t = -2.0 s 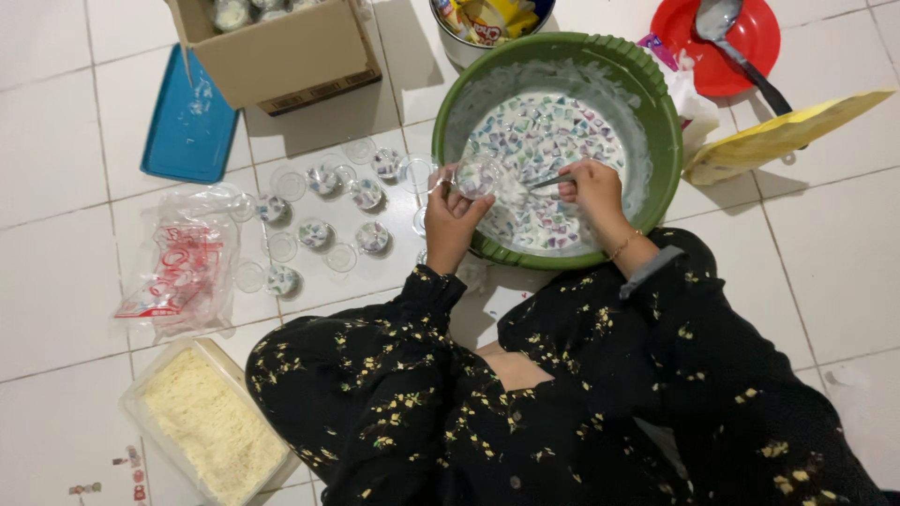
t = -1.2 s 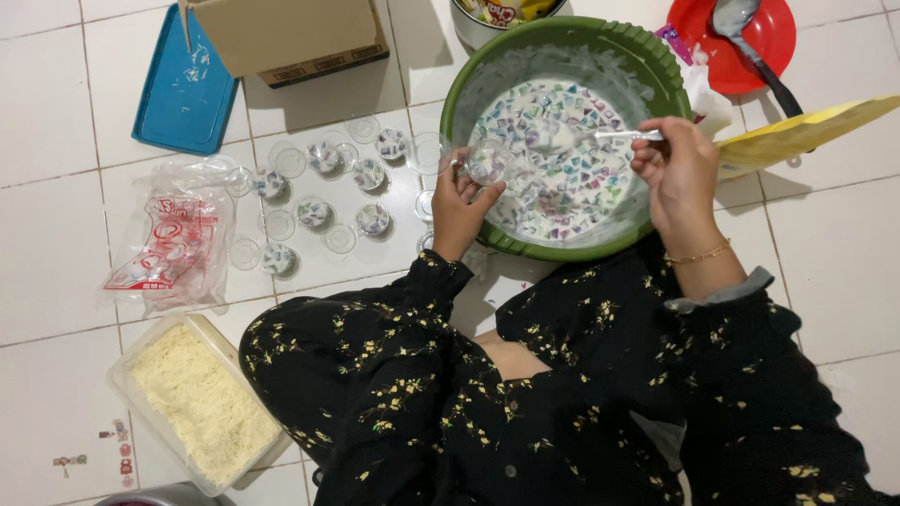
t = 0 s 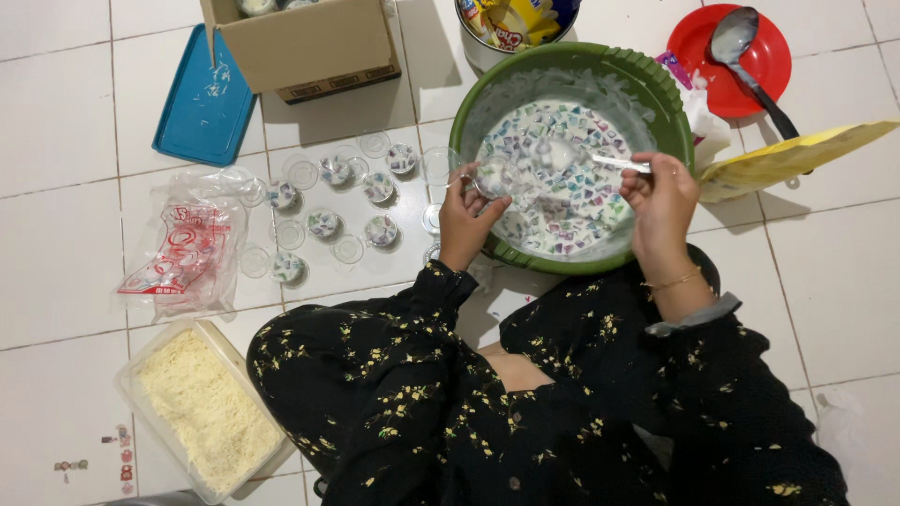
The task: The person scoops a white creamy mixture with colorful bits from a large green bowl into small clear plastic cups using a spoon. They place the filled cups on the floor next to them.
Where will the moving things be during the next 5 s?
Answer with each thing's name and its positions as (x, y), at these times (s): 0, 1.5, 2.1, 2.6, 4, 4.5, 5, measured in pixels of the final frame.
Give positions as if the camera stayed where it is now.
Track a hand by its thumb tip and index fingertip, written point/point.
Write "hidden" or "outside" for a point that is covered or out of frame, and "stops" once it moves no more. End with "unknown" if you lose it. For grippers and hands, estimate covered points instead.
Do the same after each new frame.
metal spoon: (596, 159) (587, 161) (542, 179) (540, 189) (593, 175) (587, 175) (572, 168)
small clear plastic cup with hinged lid: (494, 177) (493, 178) (491, 181) (491, 181) (337, 186) (293, 137) (297, 143)
left hand: (512, 200)/(477, 167) (512, 201)/(477, 170) (508, 202)/(473, 168) (506, 207)/(472, 167) (352, 203)/(325, 176) (311, 147)/(283, 135) (314, 146)/(285, 142)
right hand: (659, 160)/(639, 158) (655, 149)/(634, 150) (575, 186)/(561, 181) (585, 196)/(571, 193) (650, 177)/(637, 177) (640, 177)/(628, 176) (623, 165)/(611, 166)

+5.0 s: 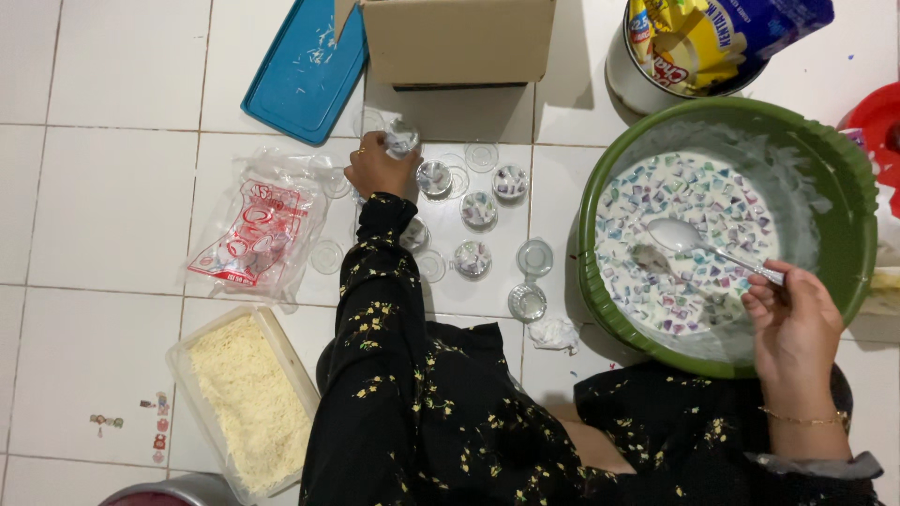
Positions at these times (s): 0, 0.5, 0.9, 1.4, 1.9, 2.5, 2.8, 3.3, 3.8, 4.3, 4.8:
metal spoon: (720, 253) (715, 235) (655, 239) (653, 251) (684, 256) (722, 280) (693, 308) (705, 251) (651, 256) (746, 259) (721, 276)
small clear plastic cup with hinged lid: (527, 302) (527, 302) (527, 296) (526, 296) (556, 289) (626, 256) (624, 261) (611, 257) (608, 258) (617, 252) (632, 252)
left hand: (417, 151)/(387, 139) (500, 240)/(491, 221) (539, 312)/(515, 282) (543, 315)/(510, 285) (565, 287)/(559, 259) (639, 287)/(616, 236) (638, 286)/(614, 234) (625, 281)/(595, 238) (625, 280)/(594, 237) (639, 276)/(597, 231) (645, 281)/(621, 230)
right hand: (792, 272)/(774, 266) (757, 241)/(742, 239) (694, 241)/(679, 233) (704, 253)/(681, 248) (750, 262)/(725, 256) (790, 280)/(766, 281) (723, 341)/(715, 327) (740, 252)/(725, 251) (701, 258)/(680, 252) (839, 270)/(808, 263) (769, 268)/(749, 269)

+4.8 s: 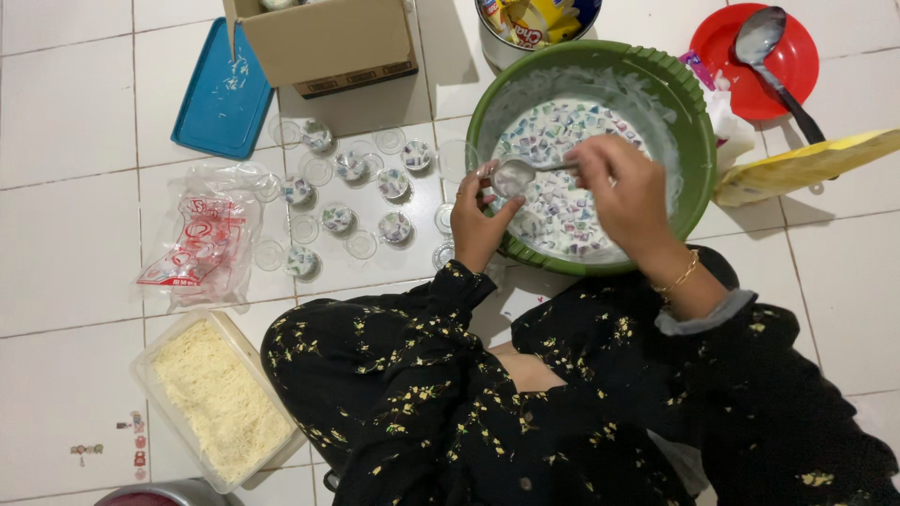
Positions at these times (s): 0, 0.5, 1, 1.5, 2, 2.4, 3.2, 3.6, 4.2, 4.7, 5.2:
metal spoon: (551, 167) (582, 150) (558, 186) (570, 182) (554, 177) (556, 187) (581, 150) (549, 175) (599, 150) (547, 184) (548, 189)
left hand: (523, 201)/(494, 162) (520, 200)/(486, 169) (517, 200)/(481, 171) (519, 199)/(479, 171) (517, 198)/(479, 170) (511, 193)/(476, 164) (520, 200)/(484, 172) (519, 201)/(481, 171) stops
right hand: (580, 149)/(571, 156) (638, 146)/(618, 155) (594, 173)/(579, 174) (621, 174)/(602, 176) (593, 170)/(580, 168) (596, 180)/(578, 181) (640, 125)/(620, 134) (573, 181)/(562, 176) (658, 138)/(634, 143) (580, 172)/(565, 177) (589, 181)/(572, 183)

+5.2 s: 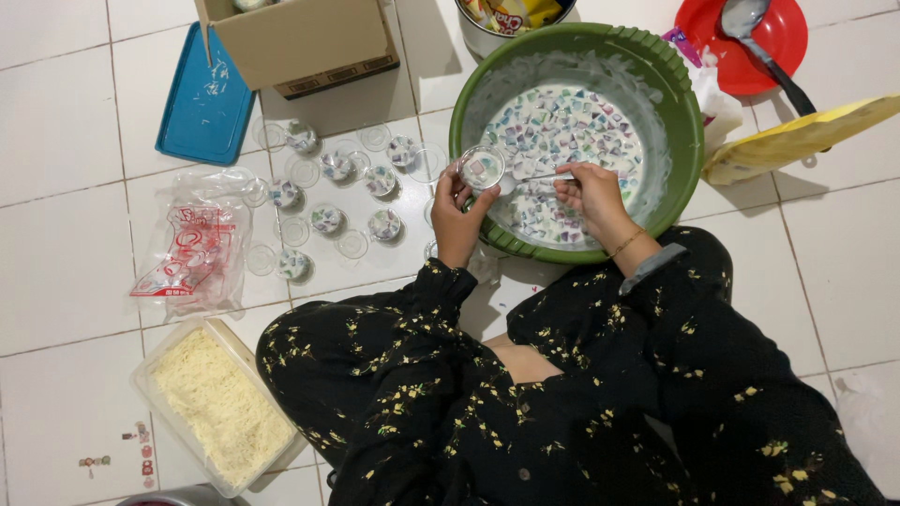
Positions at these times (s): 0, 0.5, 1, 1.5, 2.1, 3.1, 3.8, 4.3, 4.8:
metal spoon: (537, 177) (590, 140) (530, 169) (523, 177) (527, 172) (564, 158) (589, 158) (540, 178) (534, 187)
small clear plastic cup with hinged lid: (482, 169) (485, 168) (487, 171) (488, 173) (489, 173) (391, 251) (389, 235) stops
stack of clear plastic cups: hidden hidden hidden hidden hidden (442, 254) (442, 254) (445, 252) (452, 237)
left hand: (502, 191)/(460, 163) (505, 193)/(461, 165) (507, 196)/(464, 165) (507, 195)/(464, 165) (506, 195)/(471, 161) (410, 251)/(379, 255) (415, 244)/(397, 239) (464, 265)/(434, 235) (470, 241)/(443, 227)
right hand: (577, 166)/(560, 169) (654, 134)/(634, 133) (571, 174)/(553, 170) (571, 177)/(557, 178) (563, 177)/(550, 174) (619, 153)/(604, 157) (634, 151)/(620, 153) (561, 165)/(548, 171) (575, 177)/(556, 179)

